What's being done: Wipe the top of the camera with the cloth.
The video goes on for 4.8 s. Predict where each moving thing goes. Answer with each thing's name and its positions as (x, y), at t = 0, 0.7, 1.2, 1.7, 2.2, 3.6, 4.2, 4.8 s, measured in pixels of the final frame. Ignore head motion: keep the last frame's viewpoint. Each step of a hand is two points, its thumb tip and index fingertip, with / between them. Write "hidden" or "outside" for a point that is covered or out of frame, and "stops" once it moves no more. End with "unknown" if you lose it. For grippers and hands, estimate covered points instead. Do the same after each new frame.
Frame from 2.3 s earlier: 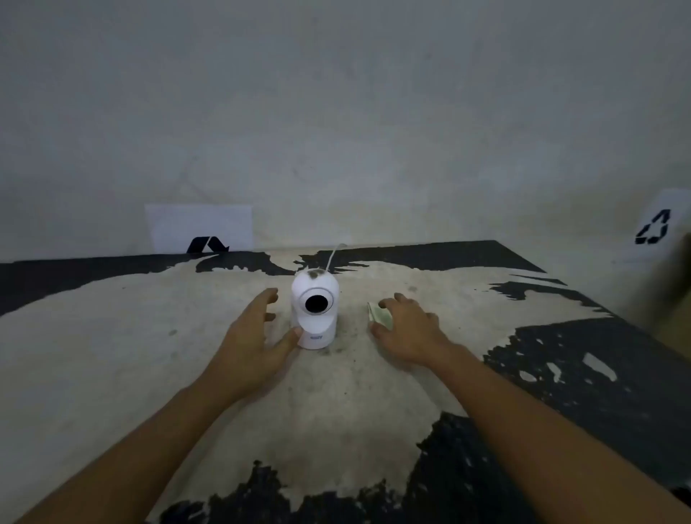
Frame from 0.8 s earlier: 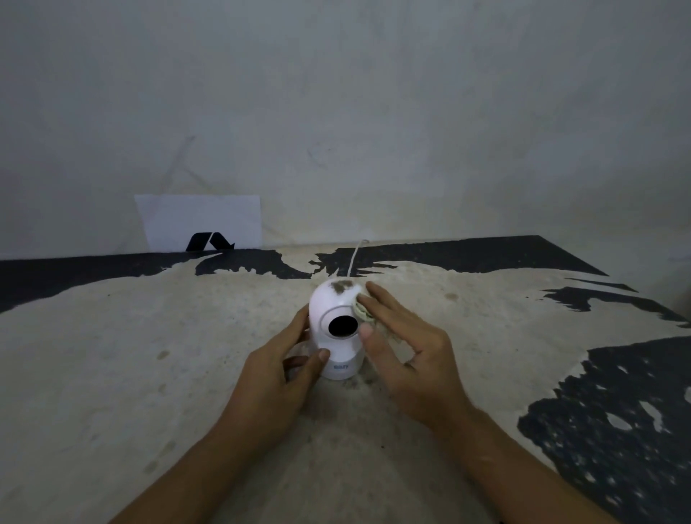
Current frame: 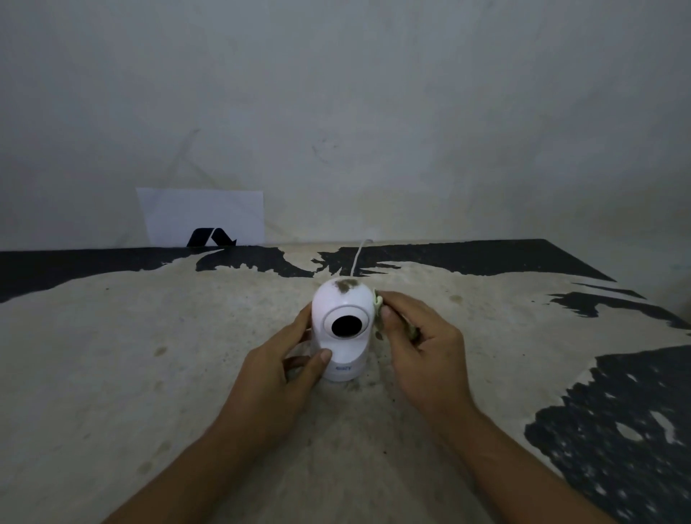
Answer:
light green cloth: (381, 307) (379, 304) (370, 303) (362, 299) (357, 298) (353, 298) (378, 297) (376, 299)
right hand: (387, 312)/(381, 289) (395, 317)/(387, 291) (387, 318)/(375, 292) (383, 316)/(371, 292) (378, 313)/(368, 289) (375, 320)/(365, 293) (392, 302)/(381, 282) (391, 301)/(376, 283)

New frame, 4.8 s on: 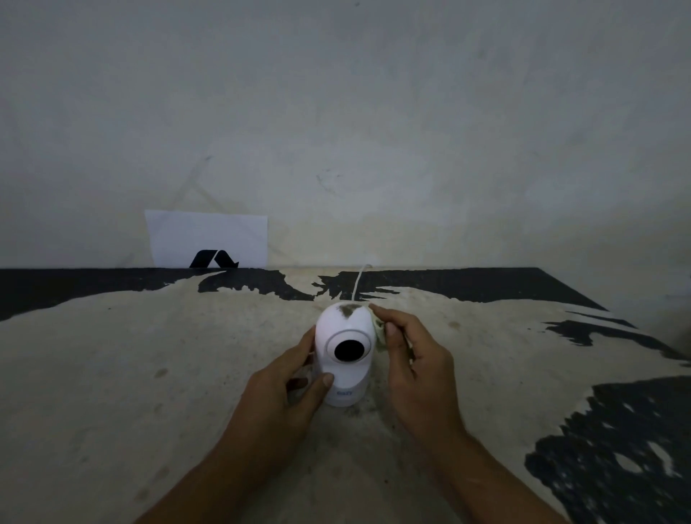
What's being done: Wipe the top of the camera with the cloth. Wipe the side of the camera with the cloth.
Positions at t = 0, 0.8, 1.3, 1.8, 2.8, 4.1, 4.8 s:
light green cloth: (378, 324) (373, 319) (368, 319) (375, 319) (407, 371) (355, 328) (354, 326)
right hand: (393, 326)/(378, 309) (391, 329)/(376, 308) (383, 322)/(368, 304) (389, 319)/(372, 305) (373, 365)/(379, 365) (370, 356)/(363, 329) (353, 365)/(341, 344)

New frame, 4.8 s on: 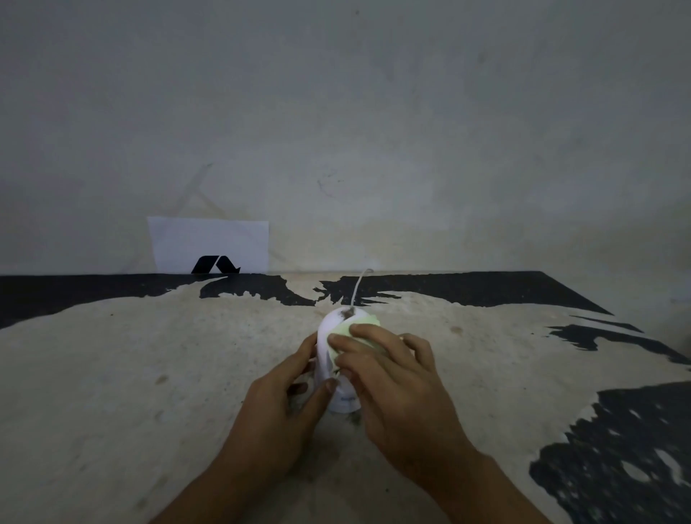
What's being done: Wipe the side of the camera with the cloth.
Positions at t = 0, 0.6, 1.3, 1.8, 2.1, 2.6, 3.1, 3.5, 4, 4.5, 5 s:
light green cloth: (354, 332) (364, 330) (382, 372) (379, 400) (370, 430) (357, 393) (311, 335) (331, 336) (336, 324) (332, 322) (323, 330)
left hand: (338, 378)/(319, 322) (338, 379)/(318, 323) (339, 383)/(321, 324) (339, 380)/(317, 327) (341, 385)/(323, 330) (354, 391)/(343, 365) (300, 344)/(309, 320) (342, 348)/(330, 318) (343, 334)/(333, 305) (338, 332)/(330, 307) (326, 325)/(329, 305)
right hand: (353, 372)/(341, 350) (366, 368)/(356, 340) (384, 356)/(378, 351) (375, 367)/(379, 378) (354, 400)/(363, 406) (359, 370)/(360, 365) (384, 351)/(383, 332) (366, 355)/(372, 329) (361, 362)/(369, 315) (352, 384)/(373, 317) (348, 388)/(370, 313)

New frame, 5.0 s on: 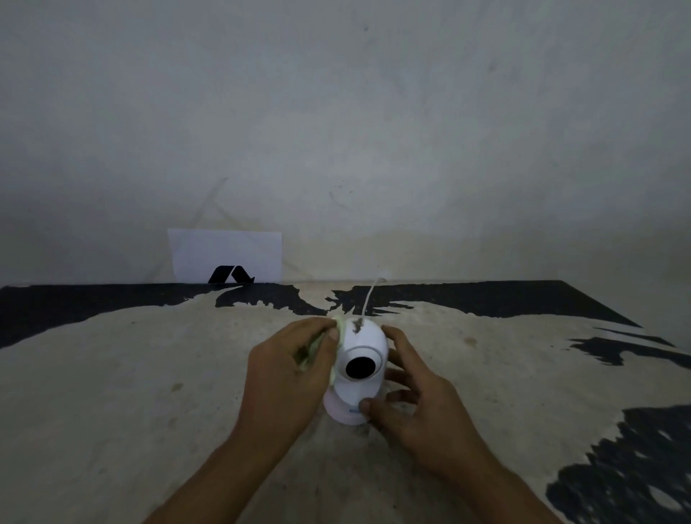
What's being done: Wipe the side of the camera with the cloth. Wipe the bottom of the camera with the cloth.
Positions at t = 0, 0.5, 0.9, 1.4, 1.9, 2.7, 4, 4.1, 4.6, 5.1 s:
light green cloth: (330, 341) (350, 337) (363, 343) (323, 351) (341, 335) (366, 332) (361, 334) (360, 336) (369, 339) (328, 347)
left hand: (333, 336)/(336, 317) (351, 347)/(351, 322) (360, 360)/(362, 332) (322, 333)/(333, 327) (352, 339)/(350, 317) (364, 323)/(375, 308) (378, 335)/(388, 319) (376, 337)/(385, 320) (384, 329)/(393, 323) (349, 342)/(344, 330)

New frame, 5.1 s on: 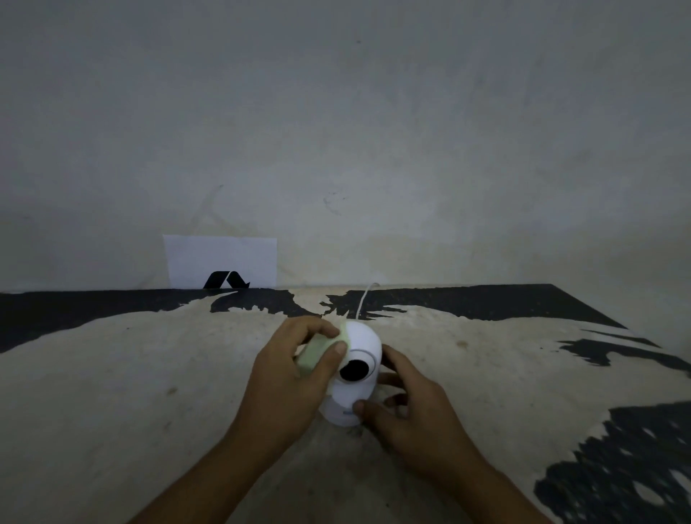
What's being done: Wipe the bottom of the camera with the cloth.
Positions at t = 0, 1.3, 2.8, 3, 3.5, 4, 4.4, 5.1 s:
light green cloth: (321, 350) (332, 347) (318, 356) (318, 377) (320, 405) (323, 420) (325, 423) (345, 426)
left hand: (341, 345)/(337, 333) (329, 346)/(343, 324) (334, 351)/(334, 331) (333, 368)/(324, 351) (331, 385)/(321, 376) (332, 395)/(319, 389) (335, 404)/(319, 396) (353, 403)/(323, 402)
right hand: (351, 401)/(367, 339) (349, 402)/(367, 345) (350, 403)/(365, 342) (352, 403)/(366, 344) (352, 404)/(366, 345) (353, 403)/(367, 344) (353, 403)/(367, 343) (371, 384)/(371, 340)

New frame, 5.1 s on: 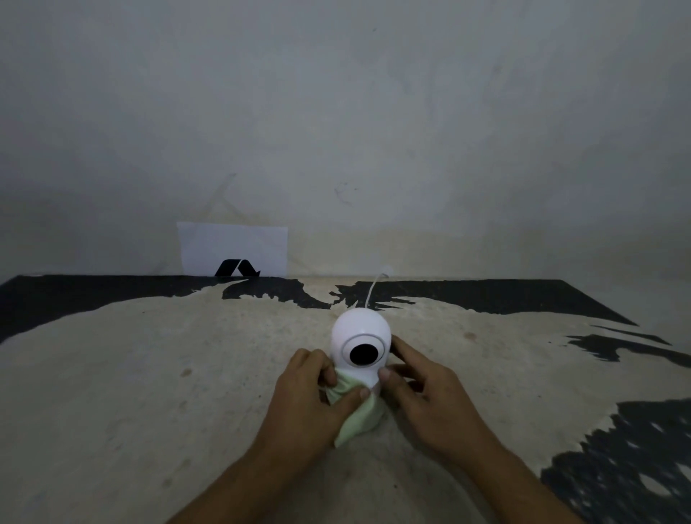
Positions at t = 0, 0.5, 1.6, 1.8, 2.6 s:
light green cloth: (356, 409) (358, 410) (387, 413) (412, 411) (456, 371)
left hand: (364, 388)/(335, 386) (370, 383)/(334, 385) (391, 384)/(368, 368) (400, 394)/(384, 379) (466, 398)/(447, 365)
right hand: (382, 371)/(382, 328) (383, 370)/(384, 327) (420, 384)/(412, 389) (430, 379)/(438, 385) (465, 367)/(467, 345)

